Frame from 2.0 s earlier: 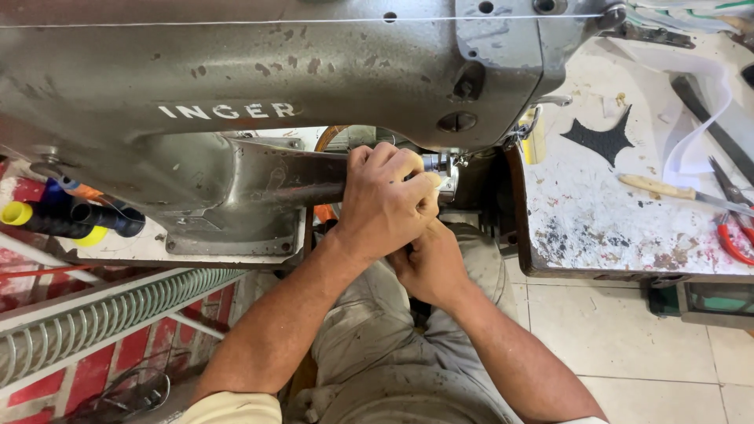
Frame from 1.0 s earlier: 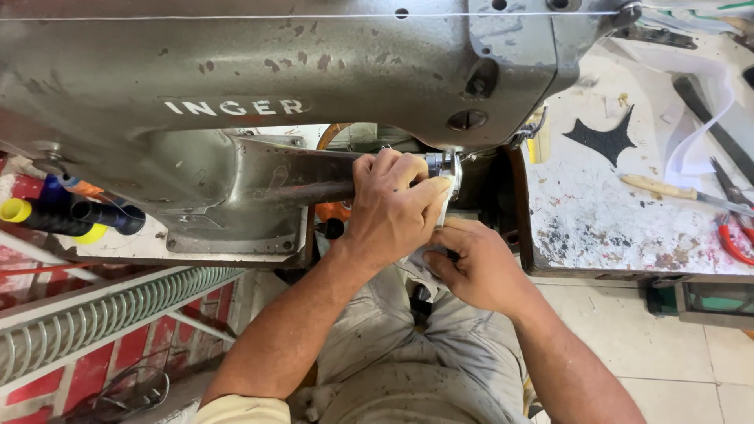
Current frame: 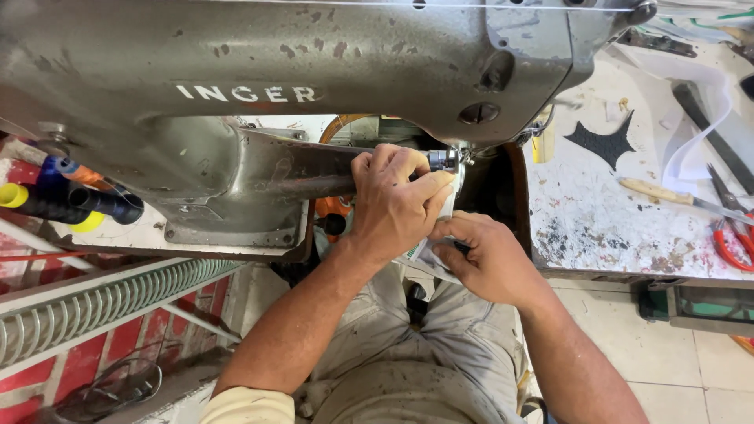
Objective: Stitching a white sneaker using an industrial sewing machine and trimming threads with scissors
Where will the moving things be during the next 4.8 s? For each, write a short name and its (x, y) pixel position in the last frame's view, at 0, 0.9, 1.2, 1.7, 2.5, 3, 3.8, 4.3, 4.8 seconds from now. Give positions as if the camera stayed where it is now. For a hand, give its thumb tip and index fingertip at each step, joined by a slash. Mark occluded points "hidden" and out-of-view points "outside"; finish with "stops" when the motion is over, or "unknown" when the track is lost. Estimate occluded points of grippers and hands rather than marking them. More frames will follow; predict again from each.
white sneaker with green trim: (426, 244) (421, 250) (422, 257) (414, 253) (426, 248) (418, 259) (421, 256) (421, 247) (421, 247)
left hand: (445, 184)/(446, 180) (446, 237)/(436, 199) (437, 219)/(426, 193) (428, 191)/(428, 199) (440, 214)/(445, 195) (428, 211)/(423, 194) (432, 197)/(425, 210) (433, 217)/(442, 190) (431, 211)/(441, 196)
right hand: (437, 252)/(431, 243) (441, 233)/(457, 197) (451, 222)/(455, 196) (453, 187)/(449, 187) (448, 187)/(448, 191) (448, 188)/(449, 190) (448, 186)/(446, 193) (446, 194)/(444, 188) (446, 206)/(450, 187)

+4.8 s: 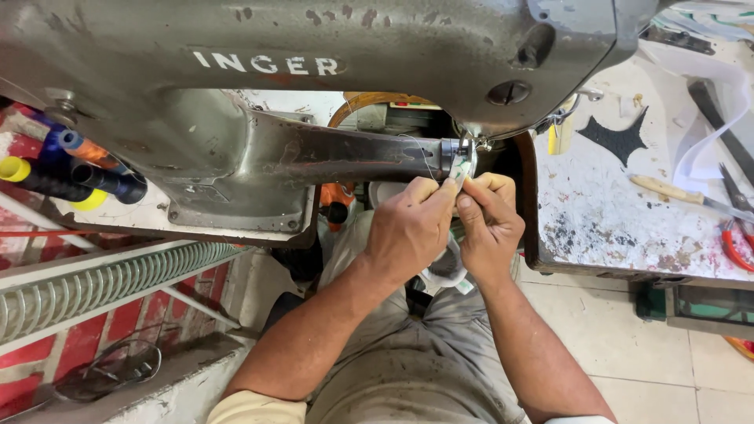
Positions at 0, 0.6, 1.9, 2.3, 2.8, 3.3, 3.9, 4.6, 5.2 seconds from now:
white sneaker with green trim: (434, 236) (430, 227) (442, 252) (448, 236) (444, 231) (447, 240) (448, 231) (461, 222) (452, 227)
left hand: (446, 198)/(457, 184) (458, 188)/(469, 177) (452, 163)/(454, 171) (451, 172)/(458, 179) (450, 164)/(464, 171) (460, 173)/(474, 179) (464, 171)/(475, 175) (477, 177)/(476, 182) (462, 169)/(470, 174)
right hand: (460, 195)/(465, 175) (448, 195)/(470, 191) (471, 213)/(472, 187) (474, 188)/(482, 176) (471, 173)/(466, 179) (470, 176)/(474, 194) (466, 181)/(507, 190) (463, 209)/(476, 197) (477, 176)/(473, 170)

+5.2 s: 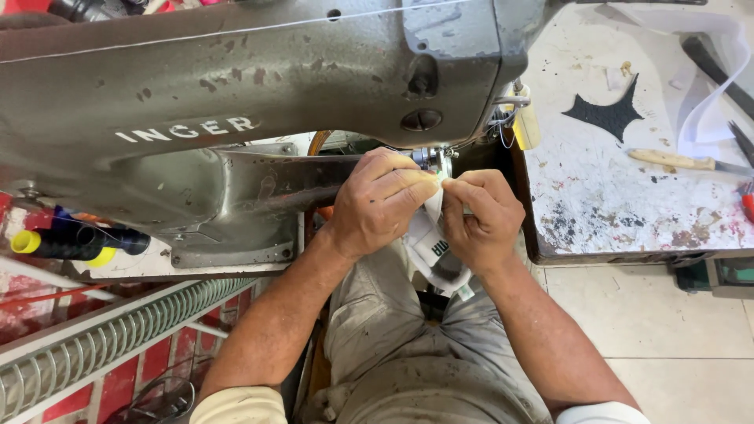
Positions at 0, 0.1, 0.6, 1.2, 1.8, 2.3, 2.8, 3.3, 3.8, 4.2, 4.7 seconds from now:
white sneaker with green trim: (429, 240) (425, 245) (434, 252) (421, 241) (424, 242) (430, 234) (418, 236) (445, 248) (431, 251) (423, 264) (419, 271)
left hand: (426, 183)/(436, 186) (423, 181)/(435, 182) (432, 174)/(433, 173) (427, 183)/(435, 187) (421, 185)/(437, 185) (412, 199)/(433, 192) (391, 214)/(411, 203) (401, 206)/(410, 200) (424, 227)/(422, 208) (431, 223)/(419, 200) (419, 200)/(423, 201)
right hand: (450, 184)/(443, 179) (449, 183)/(444, 182) (449, 182)/(440, 192) (440, 182)/(441, 189) (445, 191)/(446, 184) (441, 195)/(446, 184) (437, 207)/(468, 184) (473, 212)/(492, 194) (451, 218)/(460, 208) (451, 197)/(465, 182) (444, 191)/(451, 201)

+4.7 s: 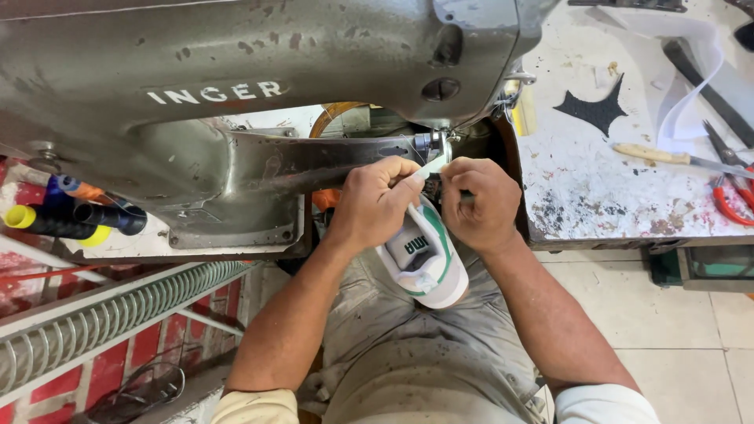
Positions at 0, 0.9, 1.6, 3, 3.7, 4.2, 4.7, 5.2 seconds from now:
white sneaker with green trim: (421, 247) (420, 237) (422, 234) (417, 223) (417, 224) (433, 217) (437, 219) (439, 216)
left hand: (423, 179)/(425, 181) (427, 195)/(432, 178) (421, 198)/(429, 172) (429, 200)/(439, 163) (434, 198)/(441, 158) (442, 192)/(446, 150) (446, 191)/(447, 153) (449, 191)/(446, 164)
right hand: (446, 171)/(452, 180) (435, 171)/(438, 186) (439, 172)/(442, 166) (463, 159)/(461, 144) (455, 144)/(445, 138) (447, 148)/(446, 148) (442, 150)/(445, 144) (441, 154)/(446, 150)

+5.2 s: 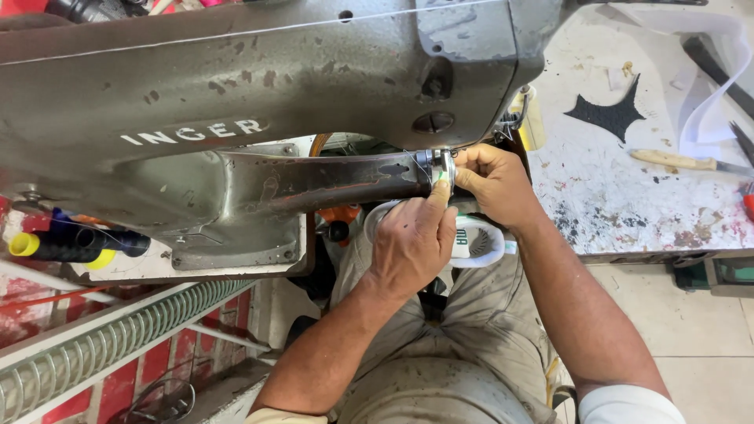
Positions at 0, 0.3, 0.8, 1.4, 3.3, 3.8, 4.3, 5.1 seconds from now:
white sneaker with green trim: (444, 236) (444, 238) (444, 237) (448, 239) (418, 220) (418, 218) (418, 218) (424, 218)
left hand: (453, 211)/(449, 183) (455, 211)/(447, 197) (454, 203)/(446, 193) (453, 199)/(435, 190) (18, 209)/(9, 204) outside (7, 158)/outside (330, 132)/(303, 114)
right hand: (444, 169)/(450, 164) (444, 173)/(451, 169) (443, 176)/(454, 177) (440, 179)/(452, 180) (424, 226)/(453, 192) (423, 208)/(460, 198) (419, 200)/(455, 196) (436, 202)/(459, 197)

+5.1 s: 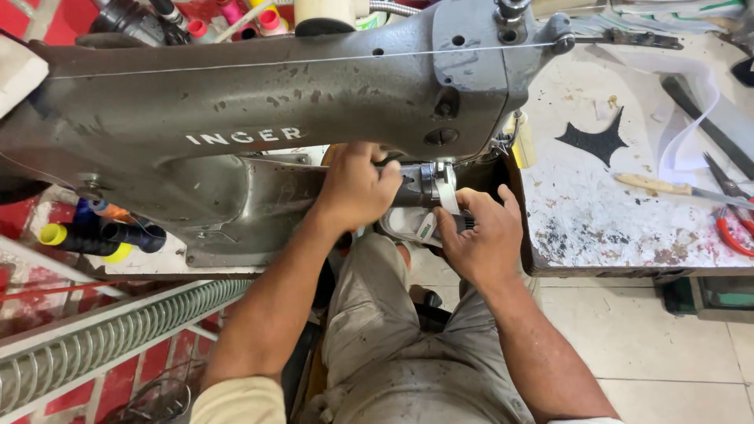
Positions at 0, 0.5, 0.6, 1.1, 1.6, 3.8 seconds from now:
white sneaker with green trim: (424, 223) (444, 218) (445, 212) (448, 203) (445, 193) (459, 182)
left hand: (344, 140)/(321, 124) (424, 174)/(421, 156) (426, 190)/(422, 175) (420, 201)/(423, 211) (429, 202)/(428, 216) unknown
right hand: (436, 209)/(457, 205) (460, 192)/(463, 178) (460, 184)/(460, 178) (474, 169)/(462, 175) (464, 161)/(463, 172) (453, 161)/(451, 140)

